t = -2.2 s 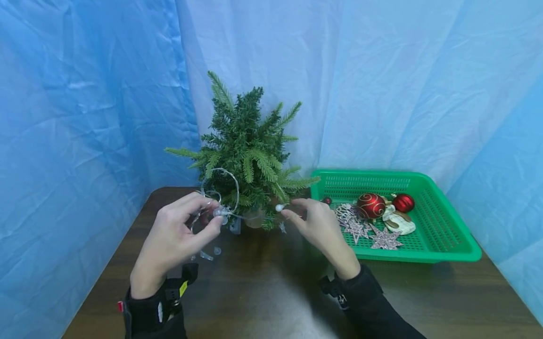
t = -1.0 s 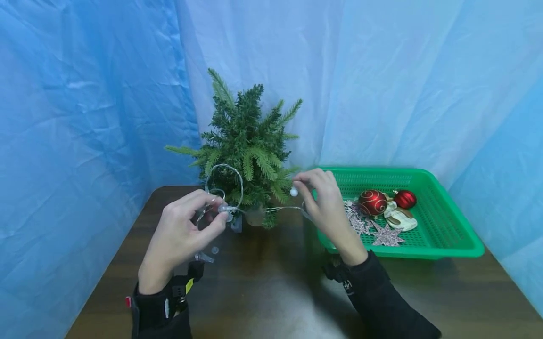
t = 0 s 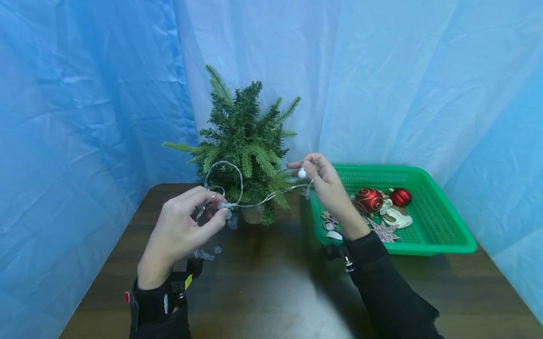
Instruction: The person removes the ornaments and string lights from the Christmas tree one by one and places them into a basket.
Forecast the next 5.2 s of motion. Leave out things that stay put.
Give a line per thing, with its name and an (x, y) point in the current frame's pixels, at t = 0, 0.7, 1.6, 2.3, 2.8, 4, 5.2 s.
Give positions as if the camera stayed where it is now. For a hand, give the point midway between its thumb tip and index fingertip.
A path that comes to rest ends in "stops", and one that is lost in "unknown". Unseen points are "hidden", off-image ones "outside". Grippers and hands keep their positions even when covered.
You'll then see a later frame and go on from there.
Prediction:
clear string lights with snowflakes and balls: (227, 206) (226, 204) (223, 213) (233, 223) (243, 217) (234, 222) (215, 220)
left hand: (221, 209) (219, 207) (218, 214) (226, 226) (246, 217) (227, 208) (194, 197)
right hand: (299, 164) (307, 174) (299, 211) (279, 228) (278, 234) (277, 228) (284, 227)

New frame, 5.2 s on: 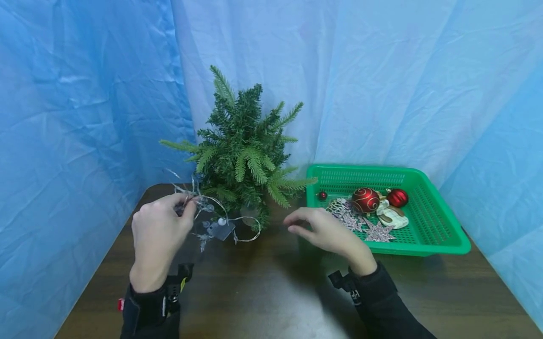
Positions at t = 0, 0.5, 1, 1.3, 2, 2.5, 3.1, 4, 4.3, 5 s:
clear string lights with snowflakes and balls: (216, 220) (211, 218) (212, 221) (213, 220) (211, 222) (207, 223) (207, 227) (202, 247) (181, 240) (149, 211)
left hand: (194, 198) (183, 206) (198, 205) (194, 200) (193, 200) (191, 201) (194, 202) (195, 214) (176, 205) (138, 176)

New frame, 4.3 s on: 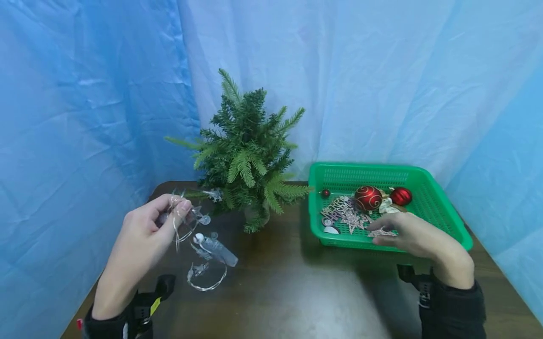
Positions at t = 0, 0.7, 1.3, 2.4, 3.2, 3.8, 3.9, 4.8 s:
clear string lights with snowflakes and balls: (199, 239) (159, 217) (150, 231) (322, 216) (381, 209) (374, 219) (372, 221) (363, 232)
left hand: (190, 206) (144, 183) (136, 184) (335, 163) (393, 170) (382, 188) (381, 191) (351, 217)
right hand: (363, 236) (376, 257) (375, 257) (392, 260) (406, 261) stops

